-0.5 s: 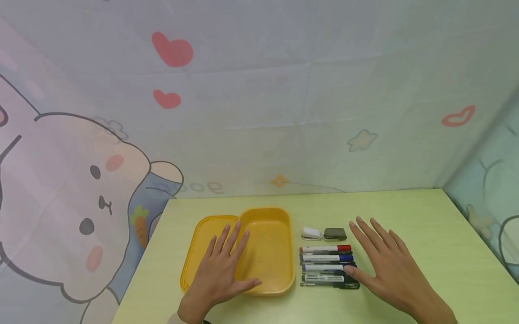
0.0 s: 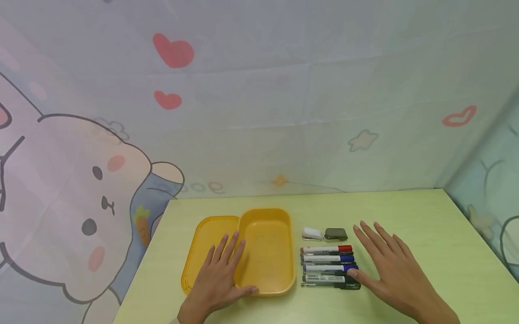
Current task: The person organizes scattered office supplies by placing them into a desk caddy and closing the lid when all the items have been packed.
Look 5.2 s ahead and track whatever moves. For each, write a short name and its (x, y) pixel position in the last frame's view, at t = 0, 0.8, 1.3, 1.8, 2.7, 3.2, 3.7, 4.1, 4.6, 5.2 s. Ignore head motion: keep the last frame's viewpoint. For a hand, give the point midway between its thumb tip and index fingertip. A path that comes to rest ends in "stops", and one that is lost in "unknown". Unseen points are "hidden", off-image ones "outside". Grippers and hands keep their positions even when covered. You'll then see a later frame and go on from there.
right hand: (343, 244) (345, 246) (344, 249) (346, 253) (346, 258) (345, 263) (346, 267) (346, 270) (345, 277) (347, 276)

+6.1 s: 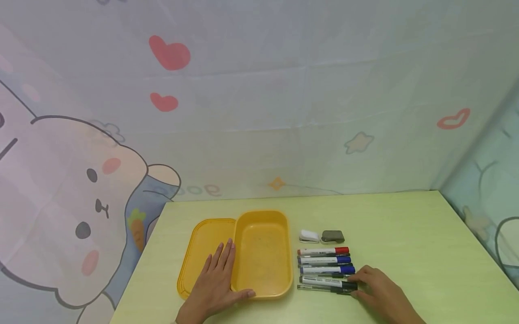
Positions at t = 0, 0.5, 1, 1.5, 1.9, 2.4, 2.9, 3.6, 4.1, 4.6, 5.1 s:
white marker with black cap: (328, 283) (330, 282) (333, 278) (337, 273) (337, 269) (336, 268) (331, 262) (324, 253) (317, 252) (311, 252) (303, 252)
right hand: (342, 281) (342, 280) (343, 270) (349, 261) (349, 255) (349, 251) (343, 243) (336, 235) (330, 230) (322, 229) (313, 227)

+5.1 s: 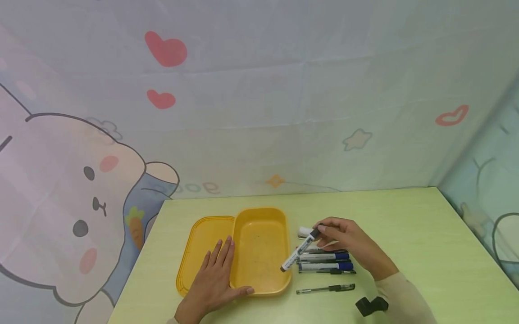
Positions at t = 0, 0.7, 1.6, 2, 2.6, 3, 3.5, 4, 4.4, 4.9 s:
white marker with black cap: (301, 249) (288, 251) (267, 254) (259, 255) (253, 259) (249, 262) (250, 263) (248, 264) (245, 262) (244, 261)
right hand: (311, 225) (297, 224) (273, 226) (264, 227) (256, 230) (250, 235) (248, 236) (247, 238) stops

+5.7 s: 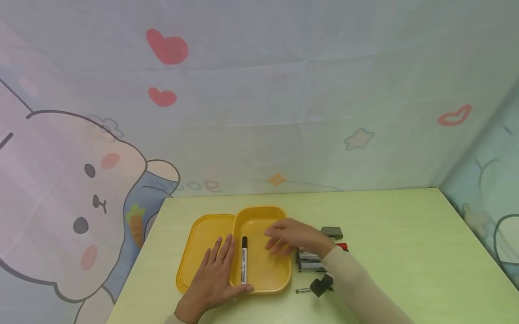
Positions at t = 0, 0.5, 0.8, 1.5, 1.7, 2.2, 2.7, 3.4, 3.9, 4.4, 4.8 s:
right hand: (263, 231) (278, 229) (286, 229) (309, 231) (314, 232) (325, 239) (335, 244) (341, 249) stops

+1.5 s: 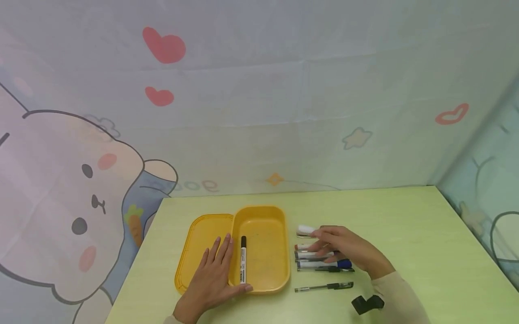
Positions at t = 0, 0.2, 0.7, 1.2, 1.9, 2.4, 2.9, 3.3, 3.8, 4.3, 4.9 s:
right hand: (308, 230) (313, 231) (324, 238) (333, 243) (339, 248) stops

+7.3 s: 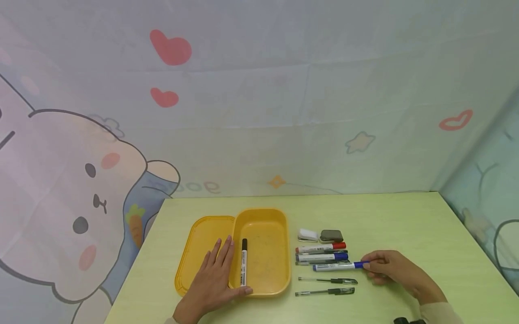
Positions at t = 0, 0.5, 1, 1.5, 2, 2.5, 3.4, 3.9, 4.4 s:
white marker with blue cap: (341, 266) (342, 267) (343, 265) (344, 262) (345, 261) (342, 256) (338, 248) (334, 246) (328, 243)
right hand: (354, 257) (355, 256) (356, 255) (355, 249) (355, 243) (353, 237) (347, 227) (342, 223) (335, 219)

